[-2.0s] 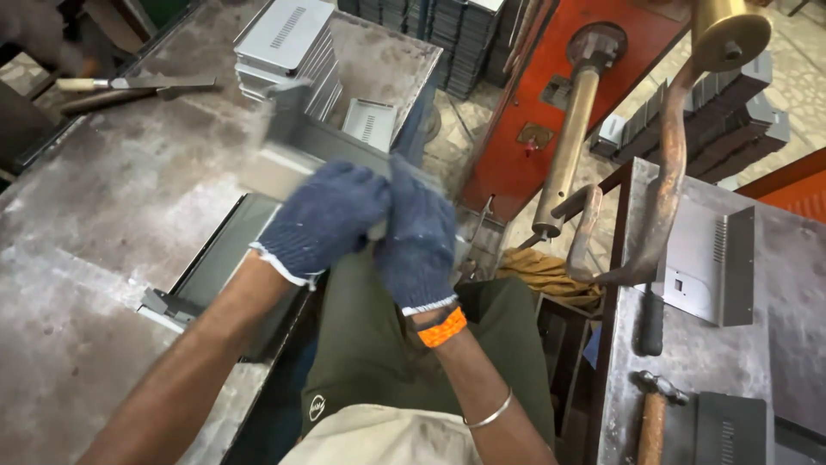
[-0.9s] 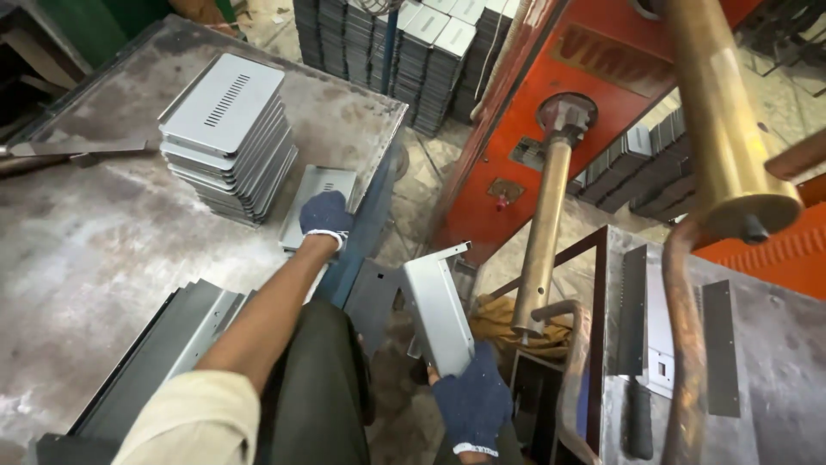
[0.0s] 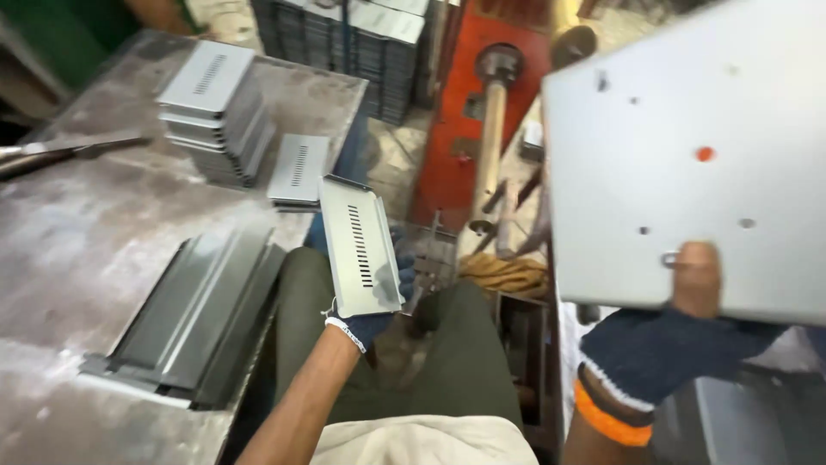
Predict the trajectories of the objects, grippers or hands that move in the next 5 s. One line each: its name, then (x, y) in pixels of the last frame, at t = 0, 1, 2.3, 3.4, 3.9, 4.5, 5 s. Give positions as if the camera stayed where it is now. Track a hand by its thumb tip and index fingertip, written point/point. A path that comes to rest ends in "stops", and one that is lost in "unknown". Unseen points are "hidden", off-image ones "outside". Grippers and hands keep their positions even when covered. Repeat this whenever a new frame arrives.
gray sheet-metal chassis: (690, 168) (590, 260) (606, 206) (605, 202) (590, 218) (597, 205) (603, 203)
gray vented end panel: (360, 245) (478, 264) (503, 211) (496, 214) (549, 304) (551, 288) (554, 290)
left hand: (367, 249)/(399, 237) (465, 246)/(480, 272) (518, 290)/(485, 194) (498, 263)/(477, 193) (493, 233)/(512, 211) (508, 224)/(521, 215) (511, 225)/(524, 216)
right hand: (688, 254)/(770, 252) (558, 316)/(554, 305) (573, 254)/(577, 245) (570, 255)/(574, 243) (630, 278)/(615, 270) (638, 277)/(617, 264) (633, 277)/(628, 261)

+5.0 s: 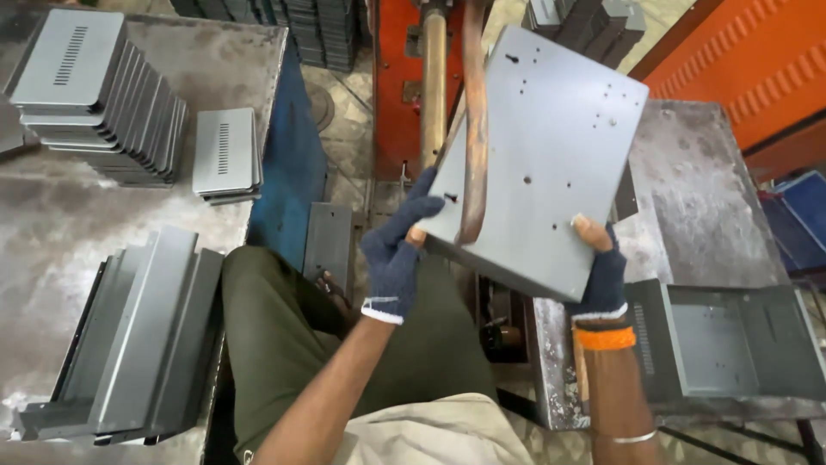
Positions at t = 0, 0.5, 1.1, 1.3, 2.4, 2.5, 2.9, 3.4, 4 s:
gray sheet-metal chassis: (539, 161) (533, 160) (542, 166) (536, 168) (509, 155) (505, 153) (474, 147) (442, 138) (481, 240)
gray vented end panel: (497, 274) (495, 273) (497, 283) (498, 280) (498, 263) (495, 263) (444, 258) (406, 244) (423, 257)
left hand: (429, 219)/(444, 204) (426, 219)/(439, 197) (434, 218)/(445, 203) (433, 222)/(443, 206) (440, 251)/(393, 193) (436, 252)/(392, 194) (390, 234)/(360, 193) (350, 219)/(328, 188) (430, 208)/(397, 188)
right hand: (585, 231)/(579, 213) (594, 223)/(577, 211) (608, 239)/(606, 221) (587, 235)/(578, 218) (570, 190)/(562, 191) (571, 195)/(562, 192) (538, 207)/(530, 197) (495, 185)/(505, 156) (536, 235)/(576, 208)

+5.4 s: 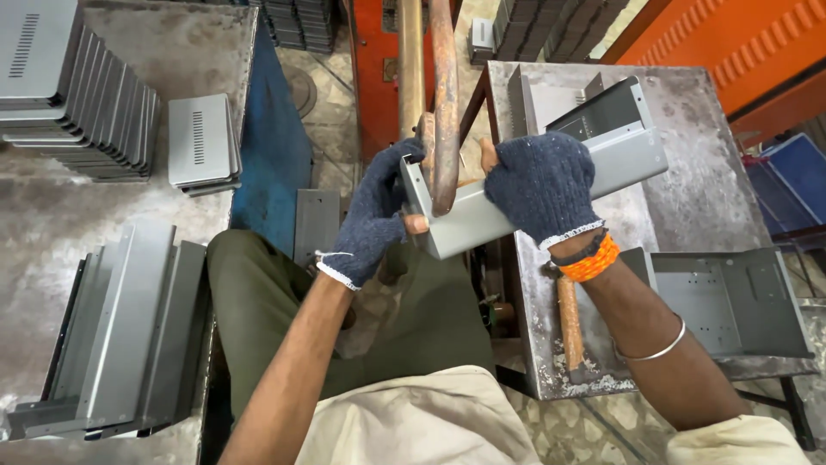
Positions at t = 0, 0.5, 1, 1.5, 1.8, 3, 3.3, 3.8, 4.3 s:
gray sheet-metal chassis: (542, 181) (539, 181) (532, 164) (543, 176) (475, 290) (299, 167) (306, 150) (316, 142) (314, 143)
gray vented end panel: (416, 200) (415, 205) (410, 192) (419, 208) (382, 297) (444, 220) (447, 208) (451, 199) (456, 198)
left hand: (438, 226)/(418, 154) (434, 230)/(412, 156) (428, 200)/(405, 135) (367, 176)/(421, 159) (296, 239)/(345, 219) (400, 174)/(378, 182) (399, 158)/(382, 160) (407, 154)/(387, 155) (411, 158)/(390, 160)
right hand: (490, 162)/(505, 170) (482, 167)/(505, 176) (480, 139)/(492, 145) (490, 159)/(509, 171) (505, 239)/(510, 279) (427, 254)/(460, 179) (429, 240)/(461, 168) (427, 220)/(458, 151) (436, 217)/(460, 152)

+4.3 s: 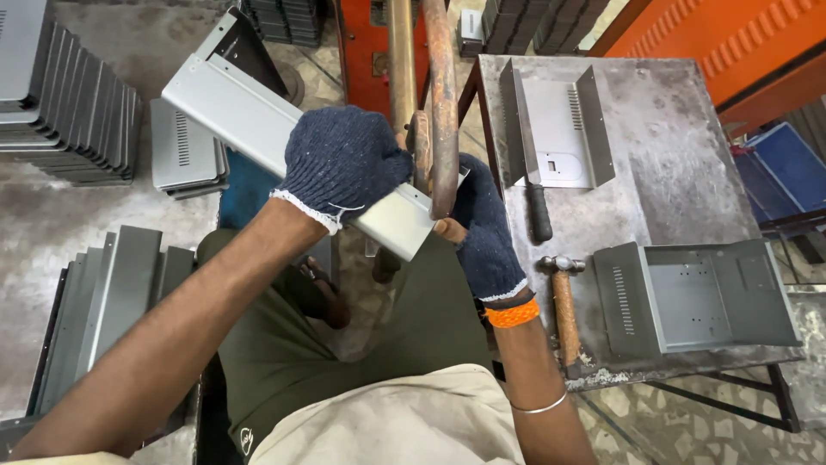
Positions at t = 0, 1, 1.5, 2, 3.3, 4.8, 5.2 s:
gray sheet-metal chassis: (299, 149) (310, 152) (319, 141) (324, 157) (387, 342) outside (799, 298)
gray vented end panel: (445, 200) (448, 208) (453, 192) (459, 212) (531, 337) outside (821, 388)
wooden-handled ball-peen hammer: (564, 310) (564, 310) (564, 310) (564, 310) (545, 387) hidden (564, 286)
left hand: (399, 160)/(378, 163) (412, 151)/(389, 152) (419, 147)/(399, 138) (418, 149)/(393, 150) (417, 256)/(410, 288) outside (578, 358)/(576, 355)
right hand: (426, 221)/(449, 154) (451, 193)/(457, 152) (462, 178)/(457, 153) (460, 203)/(462, 160) (539, 377)/(533, 371) outside outside

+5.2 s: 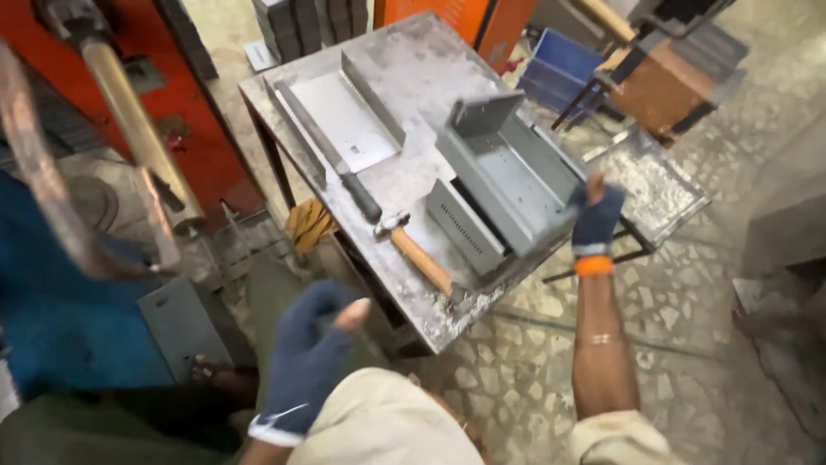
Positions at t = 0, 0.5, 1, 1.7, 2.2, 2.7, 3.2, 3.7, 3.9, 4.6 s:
gray sheet-metal chassis: (514, 174) (525, 185) (470, 211) stops
gray vented end panel: (561, 230) (574, 237) (502, 266) stops
gray sheet-metal chassis: hidden hidden outside outside (46, 318) (122, 319) outside (194, 69) (276, 112) (233, 224)
gray vented end panel: outside outside outside outside outside outside outside outside (23, 393) (144, 328)
left hand: (358, 315)/(357, 314) (358, 302)/(354, 307) outside outside outside outside outside outside (14, 402)/(67, 355) (67, 338)/(149, 324)
right hand: (601, 170)/(576, 200) (513, 204)/(531, 223) (143, 456)/(174, 424) outside (152, 365)/(159, 314) (183, 364)/(191, 320) (41, 397)/(92, 318) (347, 194)/(330, 122) (301, 189)/(327, 142) (255, 301)/(249, 298)

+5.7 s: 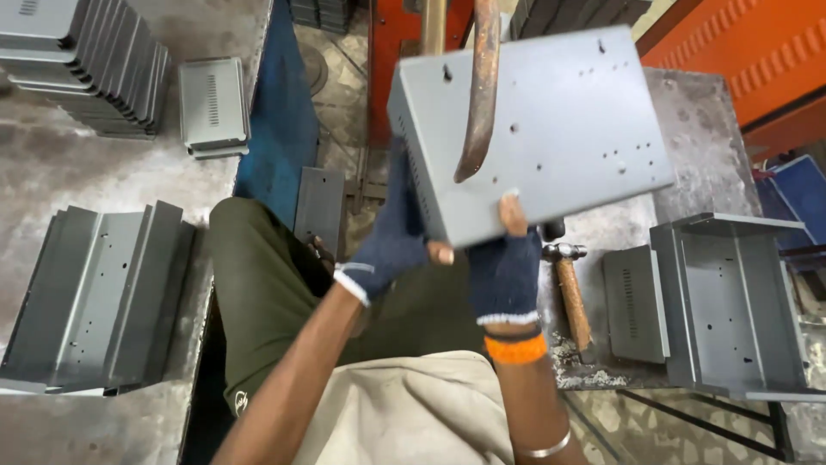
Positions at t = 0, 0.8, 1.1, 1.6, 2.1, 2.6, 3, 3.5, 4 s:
gray sheet-metal chassis: (532, 136) (522, 94) (532, 91) (527, 120) (513, 136) (537, 108) (541, 106) (546, 112) (530, 100)
gray vented end panel: (410, 161) (412, 118) (414, 115) (406, 166) (467, 243) (493, 220) (493, 222) (497, 228) (519, 221)
left hand: (458, 261)/(402, 141) (452, 211)/(394, 103) (450, 213)/(394, 105) (409, 212)/(376, 143) (393, 169)/(415, 139) (425, 148)/(446, 134) (425, 150)/(445, 136) (432, 157)/(451, 146) (467, 199)/(453, 150)
right hand: (515, 207)/(511, 191) (507, 140)/(500, 145) (510, 160)/(503, 151) (505, 192)/(496, 185) (557, 204)/(541, 184) (585, 188)/(568, 168) (582, 184)/(577, 165) (587, 195)/(571, 174) (593, 163)/(595, 139)

